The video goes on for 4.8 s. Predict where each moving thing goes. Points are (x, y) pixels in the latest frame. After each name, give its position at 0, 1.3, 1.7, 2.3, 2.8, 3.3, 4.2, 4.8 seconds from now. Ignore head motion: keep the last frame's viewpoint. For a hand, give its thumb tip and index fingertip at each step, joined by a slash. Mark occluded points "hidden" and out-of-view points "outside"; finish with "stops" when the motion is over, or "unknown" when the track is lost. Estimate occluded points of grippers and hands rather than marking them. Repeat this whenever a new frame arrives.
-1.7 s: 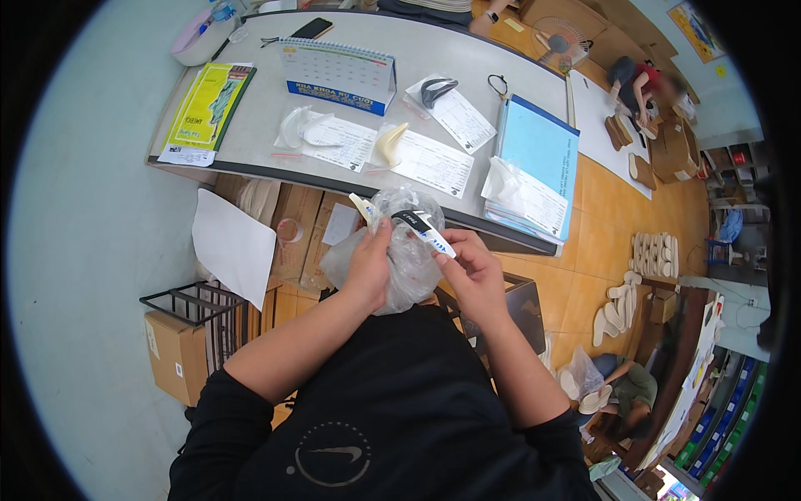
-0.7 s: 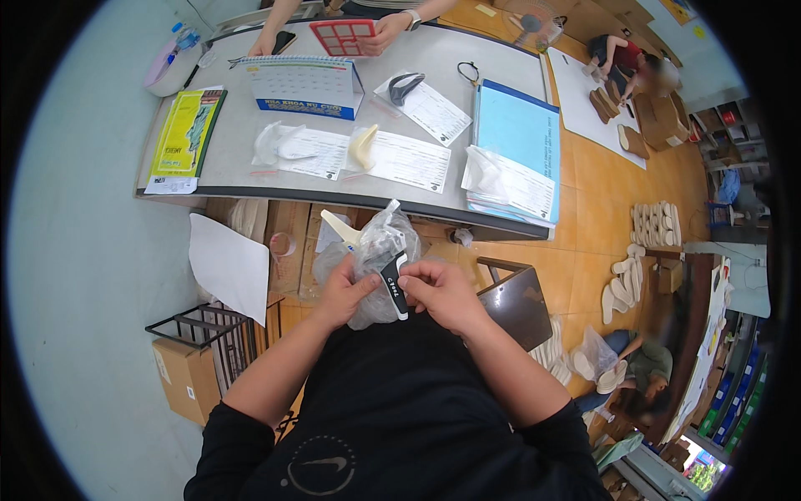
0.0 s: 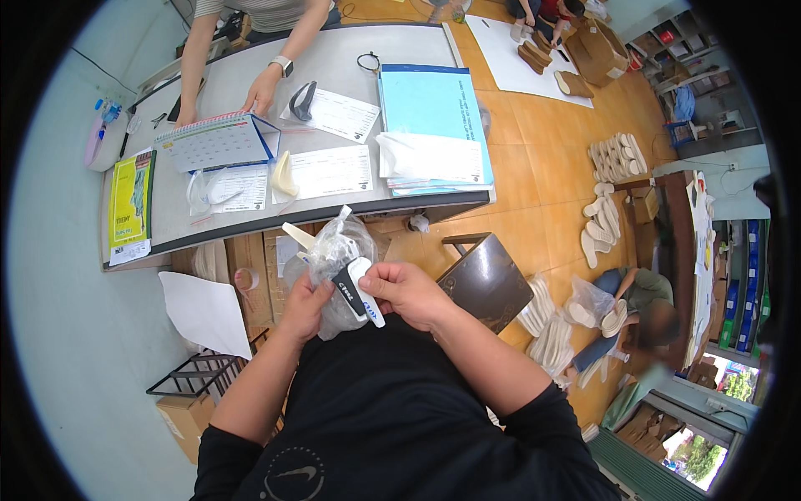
black plastic heel piece: (348, 291) (293, 271) (282, 258) (301, 252) (306, 262) (321, 264) (332, 266) (338, 269)
white plastic heel piece: (365, 288) (453, 148) (444, 150) (441, 158) stops
white plastic heel piece: hidden (302, 260) (297, 251) (313, 248) (317, 264) (326, 254) (354, 285) (357, 292)
cream plastic heel piece: (300, 237) (257, 263) (259, 258) (278, 254) (270, 259) (267, 254) (273, 259) (274, 257)
crumpled clear plastic bag: (339, 245) (295, 256) (299, 254) (314, 255) (305, 249) (305, 248) (315, 251) (312, 251)
left hand: (329, 281)/(335, 262) (281, 276)/(298, 258) (270, 267)/(298, 249) (291, 259)/(316, 249) (289, 267)/(308, 260) (297, 272)/(308, 261) (295, 271)/(312, 263) (314, 274)/(314, 255)
right hand: (360, 280)/(361, 290) (451, 163)/(457, 164) (449, 161)/(453, 151) (317, 253)/(322, 242) (312, 286)/(324, 275) (331, 278)/(330, 276) (343, 268)/(343, 272) (351, 273)/(334, 248)

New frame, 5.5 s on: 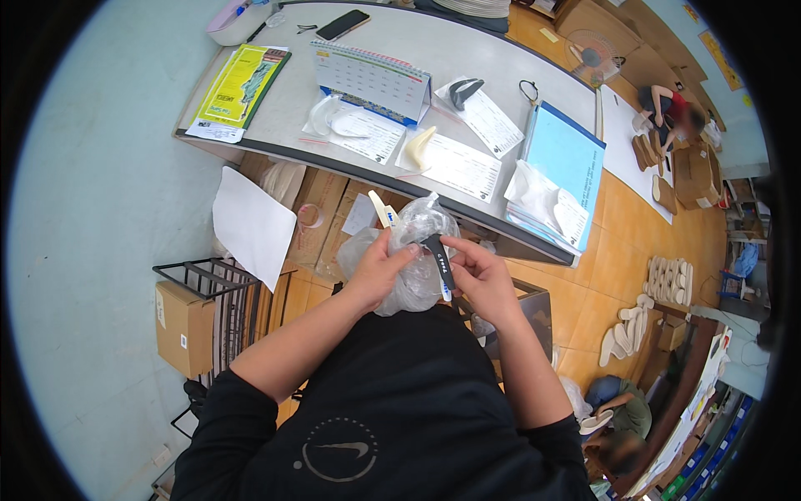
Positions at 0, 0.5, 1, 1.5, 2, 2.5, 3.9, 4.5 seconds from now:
black plastic heel piece: (439, 257) (437, 256) (431, 258) (447, 249) (458, 241) (457, 230) (508, 131) (477, 109)
white plastic heel piece: (446, 287) (442, 289) (434, 294) (433, 268) (443, 266) (444, 267) (367, 248) (326, 240)
cream plastic heel piece: (383, 210) (382, 211) (378, 213) (388, 205) (395, 210) (393, 206) (323, 206) (286, 208)
crumpled clear plastic bag: (423, 225) (422, 227) (419, 225) (421, 227) (425, 226) (423, 224) (360, 217) (319, 215)
large translucent plastic bag: (400, 283) (399, 283) (396, 284) (398, 282) (406, 284) (406, 282) (370, 275) (339, 255)
left hand: (416, 247)/(416, 229) (411, 245)/(412, 229) (406, 243)/(408, 229) (418, 248)/(419, 230) (425, 245)/(429, 230) (426, 241)/(429, 228) (349, 237)/(355, 223) (310, 231)/(316, 220)
right hand: (451, 269)/(443, 243) (448, 270)/(442, 241) (441, 278)/(436, 243) (458, 263)/(452, 232) (460, 241)/(459, 220) (475, 226)/(473, 205) (531, 136)/(535, 119) (502, 127)/(506, 106)

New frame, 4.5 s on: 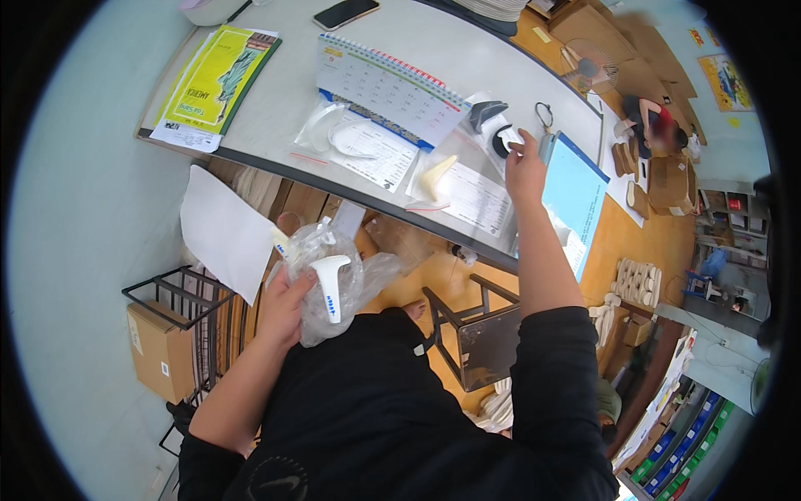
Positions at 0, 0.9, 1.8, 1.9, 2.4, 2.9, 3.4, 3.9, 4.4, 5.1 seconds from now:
white plastic heel piece: (330, 281) (307, 262) (323, 255) (325, 256) (323, 256) (319, 250) (303, 237) (256, 210) (217, 192) (220, 216)
white plastic heel piece: (353, 142) (362, 134) (424, 125) (426, 121) (423, 121) (424, 123) (407, 135) (374, 167) (367, 173) (379, 147)
cream plastic heel piece: (280, 243) (254, 237) (269, 224) (270, 225) (267, 225) (263, 222) (246, 213) (188, 232) (155, 235) (227, 196)
crumpled clear plastic bag: (320, 252) (292, 240) (307, 230) (308, 230) (305, 230) (302, 225) (288, 218) (233, 210) (199, 191) (256, 206)
large translucent plastic bag: (345, 298) (319, 285) (337, 279) (337, 281) (338, 282) (333, 283) (319, 278) (284, 257) (258, 236) (299, 256)
left hand: (312, 273)/(315, 255) (287, 257)/(292, 240) (302, 248)/(306, 231) (302, 250)/(307, 232) (301, 250)/(304, 232) (296, 243)/(301, 224) (280, 233)/(288, 216) (229, 224)/(227, 210) (193, 213)/(190, 198) (218, 219)/(245, 196)
right hand: (516, 154)/(523, 132) (375, 141)/(374, 135) (464, 152)/(446, 134) (467, 149)/(448, 129) (466, 147)/(447, 127) (468, 148)/(450, 133) (445, 150)/(428, 141) (413, 168)/(399, 167) (407, 174)/(389, 169) (398, 157)/(391, 155)

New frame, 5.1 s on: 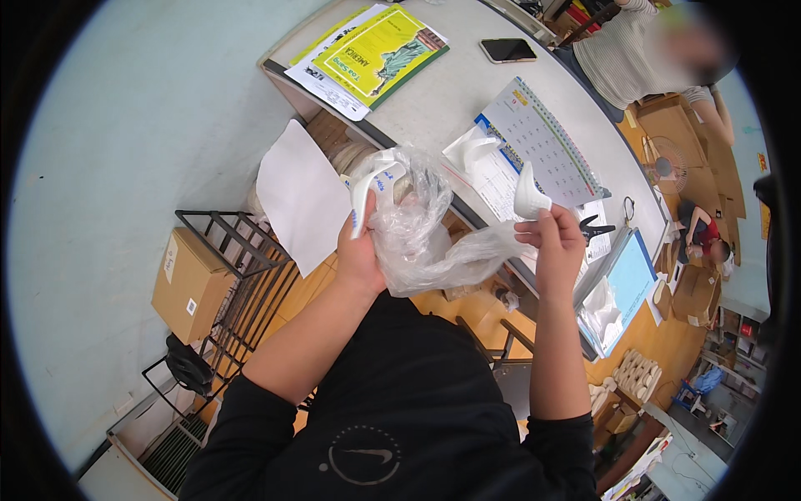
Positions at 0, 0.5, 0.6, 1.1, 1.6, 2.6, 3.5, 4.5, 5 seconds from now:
white plastic heel piece: (367, 190) (356, 199) (352, 196) (358, 224) (511, 308) (574, 381) hidden hidden hidden
white plastic heel piece: (529, 197) (530, 192) (522, 189) (498, 175) stops
cream plastic heel piece: (383, 175) (376, 183) (374, 185) (379, 212) (489, 272) (563, 336) (570, 341) (609, 384) (624, 387)
crumpled clear plastic bag: (411, 198) (404, 208) (400, 208) (400, 230) (512, 315) (559, 385) (575, 416) (501, 379) (501, 380)
large translucent plastic bag: (436, 261) (435, 272) (430, 272) (424, 286) (473, 348) (514, 371) (531, 381) (563, 429) (576, 424)
left hand: (368, 192)/(398, 182) (360, 202)/(395, 194) (357, 203)/(390, 196) (366, 226)/(396, 221) (501, 302)/(510, 295) (555, 363)/(560, 351) (564, 348)/(570, 345) (612, 373)/(626, 379) (629, 376)/(644, 388)
right hand: (545, 213)/(537, 207) (547, 204)/(540, 200) (532, 204)/(527, 200) (499, 192)/(503, 184) (551, 330)/(562, 313) (567, 384)/(576, 375) (590, 418)/(590, 411) (500, 390)/(493, 392) (493, 389)/(489, 396)

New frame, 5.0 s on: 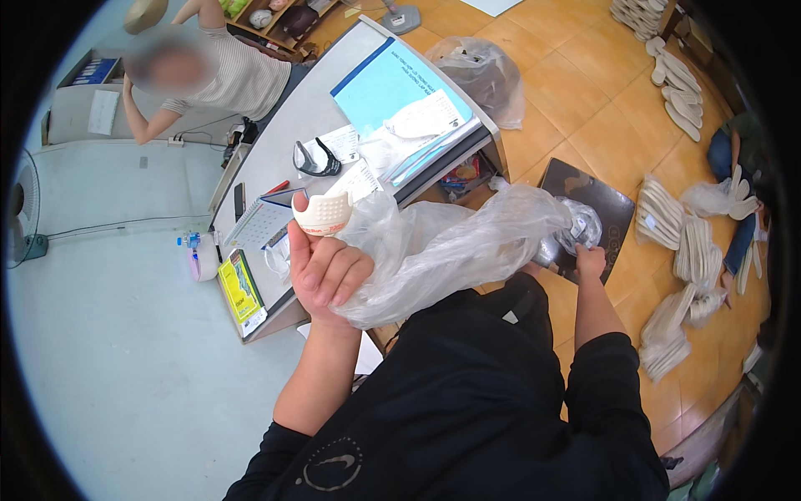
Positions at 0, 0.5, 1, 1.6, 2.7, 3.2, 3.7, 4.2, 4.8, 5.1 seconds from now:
cream plastic heel piece: (323, 213) (408, 245) (386, 258) (354, 274) (351, 267) (348, 264) (342, 268) stops
large translucent plastic bag: (438, 254) (433, 290) (398, 303) (323, 316) (325, 304) (325, 293) stops
left hand: (294, 224)/(300, 191) (381, 245)/(417, 230) (367, 262)/(393, 244) (355, 292)/(355, 282) (341, 284)/(349, 277) (343, 278)/(354, 276) (334, 275)/(345, 280) stops
right hand: (576, 244)/(590, 249) (545, 215)/(545, 208) (399, 267)/(400, 262) (356, 274)/(363, 276) (345, 248)/(349, 249) (341, 244)/(349, 247) (331, 246)/(339, 252) stops

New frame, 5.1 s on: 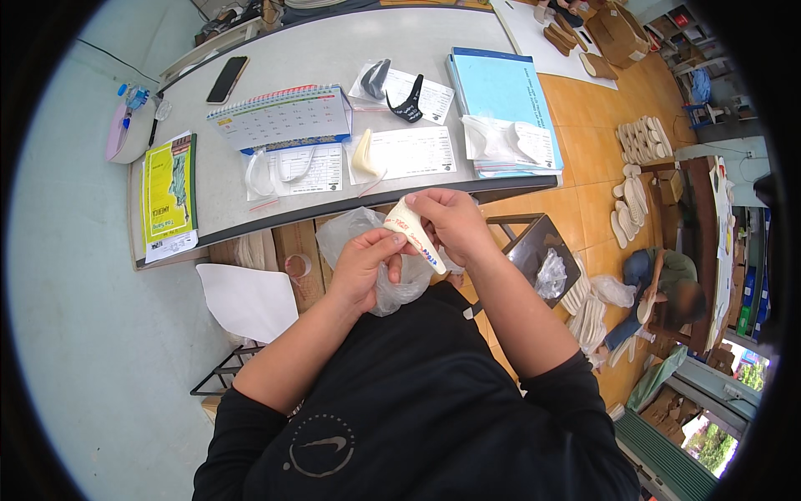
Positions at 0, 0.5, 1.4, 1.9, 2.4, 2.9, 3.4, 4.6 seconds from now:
cream plastic heel piece: (411, 229) (413, 235) (409, 224) (400, 225) (401, 223) (410, 226) (433, 169) (466, 198)
left hand: (398, 235)/(404, 243) (403, 244)/(409, 248) (396, 237)/(406, 237) (394, 238)/(404, 234) (393, 239)/(403, 234) (392, 236)/(400, 235) (357, 240)/(369, 235) (362, 237)/(375, 239)
right hand: (412, 197)/(405, 209) (415, 206)/(409, 218) (427, 206)/(417, 203) (433, 215)/(420, 208) (431, 214)/(420, 209) (431, 211)/(420, 211) (459, 150)/(452, 157) (495, 192)/(485, 193)

